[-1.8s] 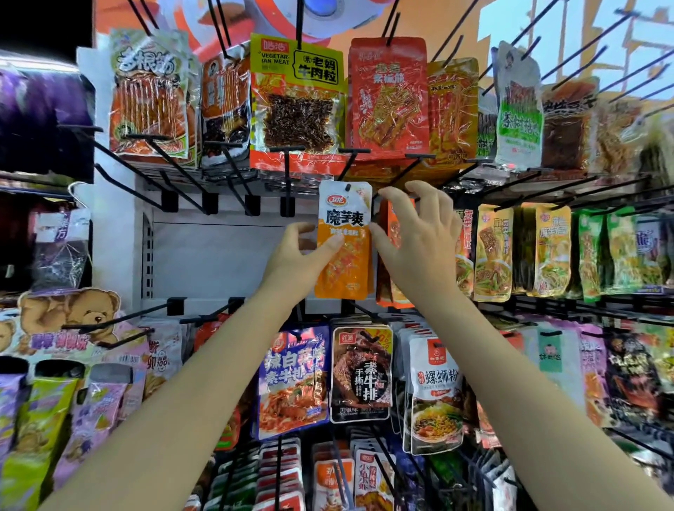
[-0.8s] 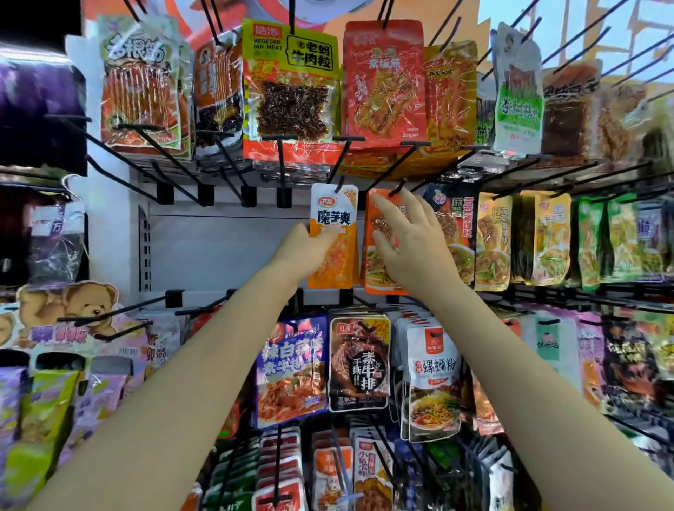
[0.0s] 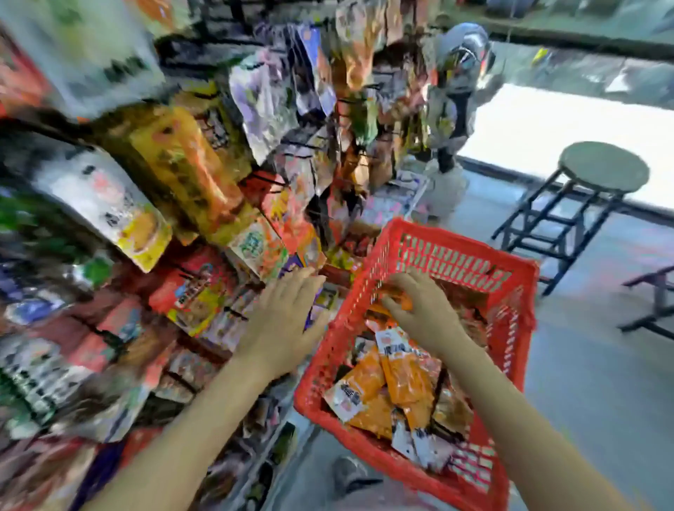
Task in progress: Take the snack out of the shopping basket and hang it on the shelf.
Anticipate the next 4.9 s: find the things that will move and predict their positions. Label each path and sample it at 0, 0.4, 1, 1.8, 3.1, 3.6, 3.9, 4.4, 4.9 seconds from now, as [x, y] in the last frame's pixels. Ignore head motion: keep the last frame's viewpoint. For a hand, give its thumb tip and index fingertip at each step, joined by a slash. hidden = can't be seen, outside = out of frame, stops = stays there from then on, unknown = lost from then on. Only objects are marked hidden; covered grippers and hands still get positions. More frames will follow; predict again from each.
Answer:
orange and white konjac snack packet: [400, 365] [401, 369] [410, 292] [385, 292] [363, 273] hidden hidden hidden hidden
bunch of orange and white snack packets: [388, 303] [388, 303] [388, 303] hidden [319, 276] [120, 290] outside hidden hidden
left hand: [327, 311]/[318, 284] [357, 363]/[338, 315] [367, 322]/[352, 278] [369, 317]/[356, 281] [344, 266]/[352, 262] unknown
right hand: [380, 298]/[387, 289] [395, 359]/[417, 343] [412, 281]/[417, 301] [380, 278]/[398, 286] [344, 260]/[353, 230] unknown

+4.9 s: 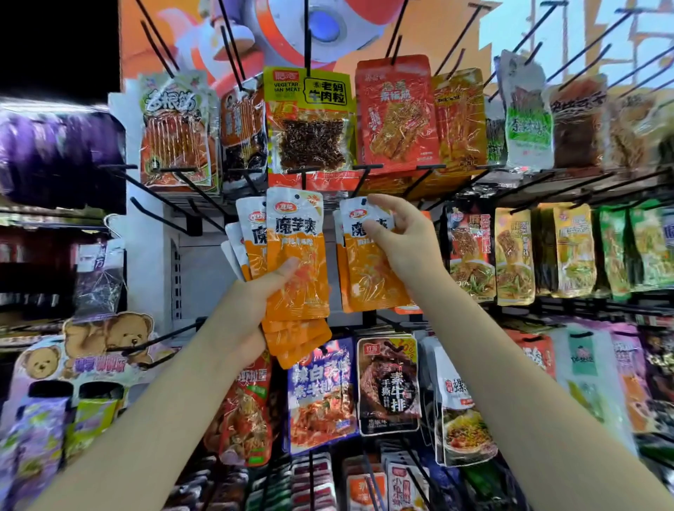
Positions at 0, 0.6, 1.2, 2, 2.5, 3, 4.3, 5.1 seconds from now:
bunch of orange and white snack packets: [289, 276] [315, 283] [295, 285] [288, 291] [290, 275] [310, 287] [356, 260] [358, 257]
left hand: [301, 263]/[308, 257] [343, 267]/[346, 264] [301, 247]/[323, 261] [299, 271]/[309, 271] [300, 249]/[304, 247] [340, 250]/[337, 250] [362, 238]/[362, 241] [353, 245]/[341, 242]
right hand: [364, 218]/[367, 194] [342, 231]/[359, 219] [357, 221]/[360, 190] [367, 233]/[377, 203] [365, 226]/[366, 199] [346, 229]/[344, 232] [358, 203]/[358, 216] [378, 203]/[384, 201]

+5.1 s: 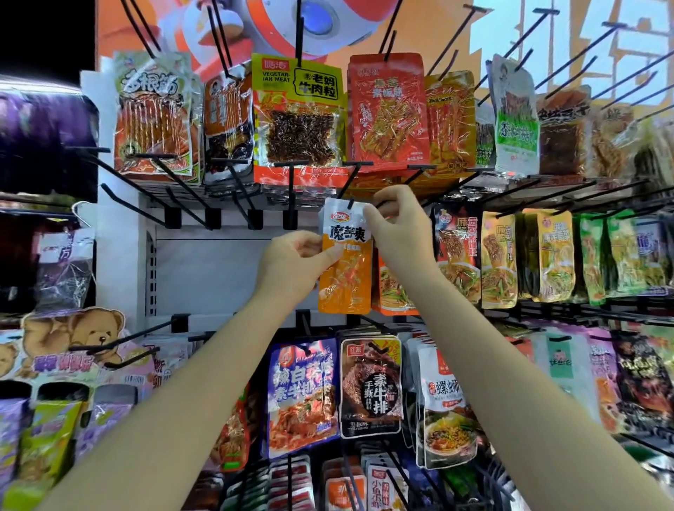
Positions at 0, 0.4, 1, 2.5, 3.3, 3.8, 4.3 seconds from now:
bunch of orange and white snack packets: [345, 256] [352, 259] [369, 273] hidden hidden hidden hidden
left hand: [340, 243]/[328, 239] [348, 268]/[340, 211] [513, 414]/[500, 385] outside outside outside outside
right hand: [367, 201]/[373, 199] [354, 257]/[361, 215] [576, 425]/[568, 406] outside outside outside outside

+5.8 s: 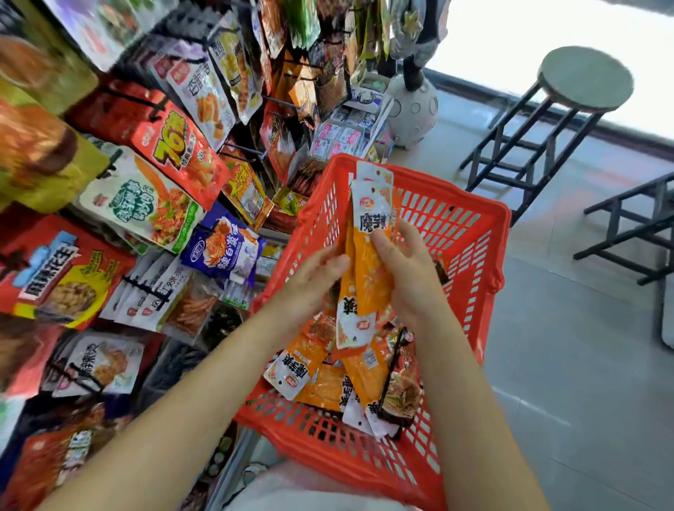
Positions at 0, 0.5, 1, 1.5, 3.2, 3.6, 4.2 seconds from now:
orange and white konjac snack packet: [372, 248] [358, 292] [351, 310] [395, 304] hidden hidden hidden
orange and white konjac snack packet: [355, 311] [326, 348] [318, 345] [361, 330] hidden hidden hidden
orange and white konjac snack packet: [374, 179] [328, 216] [310, 219] [338, 223] hidden hidden hidden
orange tripe snack packet: hidden hidden [322, 262] [346, 295] hidden hidden hidden
orange tripe snack packet: hidden [305, 266] [275, 264] [297, 260] hidden hidden hidden
left hand: [355, 253]/[349, 250] [338, 297]/[331, 285] [317, 307]/[309, 296] [317, 289]/[286, 292] unknown
right hand: [367, 236]/[375, 220] [340, 279]/[344, 270] [334, 299]/[333, 287] [382, 287]/[378, 282] unknown

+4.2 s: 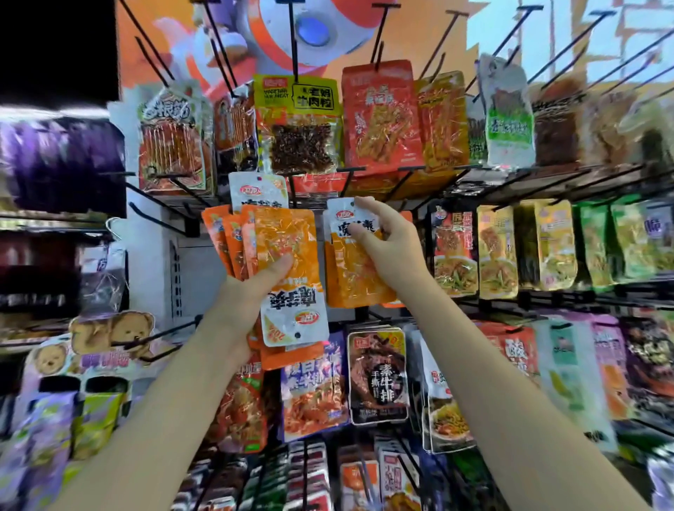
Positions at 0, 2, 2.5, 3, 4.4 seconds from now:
orange and white konjac snack packet: [359, 253] [343, 235] [343, 235] [343, 235] hidden
orange and white konjac snack packet: [290, 276] [300, 286] [346, 258] [360, 295] [343, 260]
orange and white konjac snack packet: [259, 200] [273, 212] [290, 203] [306, 194] [260, 202]
orange tripe snack packet: [284, 355] [288, 364] [292, 326] [296, 291] [291, 300]
orange tripe snack packet: [221, 242] [234, 255] [247, 244] [260, 233] [221, 248]
left hand: [298, 250]/[288, 257] [302, 274]/[305, 260] unknown
right hand: [350, 223]/[355, 198] [323, 240]/[329, 251] [365, 249]/[385, 255] [325, 293]/[344, 270] [308, 248]/[320, 254]

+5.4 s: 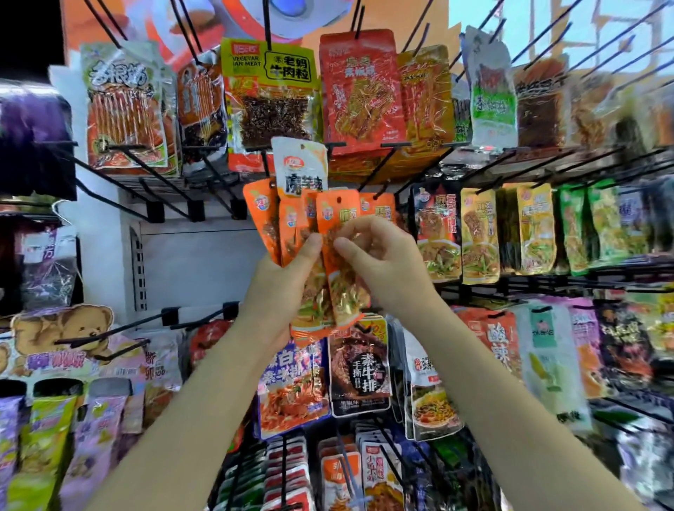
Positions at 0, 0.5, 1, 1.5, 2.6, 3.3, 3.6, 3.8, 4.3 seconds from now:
orange and white konjac snack packet: [300, 179] [319, 171] [310, 178] [315, 185] [319, 191] [314, 237] [323, 234] [334, 234] [352, 249]
orange tripe snack packet: [343, 258] [400, 236] [385, 240] [385, 240] [385, 240] [385, 240] hidden hidden hidden
orange tripe snack packet: [313, 279] [340, 254] [340, 260] [381, 232] hidden hidden hidden hidden hidden
orange tripe snack packet: hidden [307, 223] [303, 230] [324, 263] [353, 245] [396, 238] [386, 242] stops
orange tripe snack packet: [263, 221] [283, 210] [276, 219] [278, 218] [285, 220] [273, 238] [278, 234] [287, 234] [262, 251]
left hand: [321, 236]/[330, 239] [353, 216]/[349, 218] [346, 234]/[343, 222] [328, 215]/[339, 228] [331, 212]/[340, 219] [316, 238]/[327, 235] [324, 241]/[328, 228] [339, 247]/[337, 227] [270, 239]/[281, 236]
right hand: [335, 242]/[343, 241] [393, 208]/[403, 181] [394, 200]/[390, 211] [390, 209]/[390, 200] [358, 231]/[356, 216] [384, 197]/[391, 171] [384, 208]/[385, 193] [379, 195]/[371, 210] [335, 210]/[349, 177]

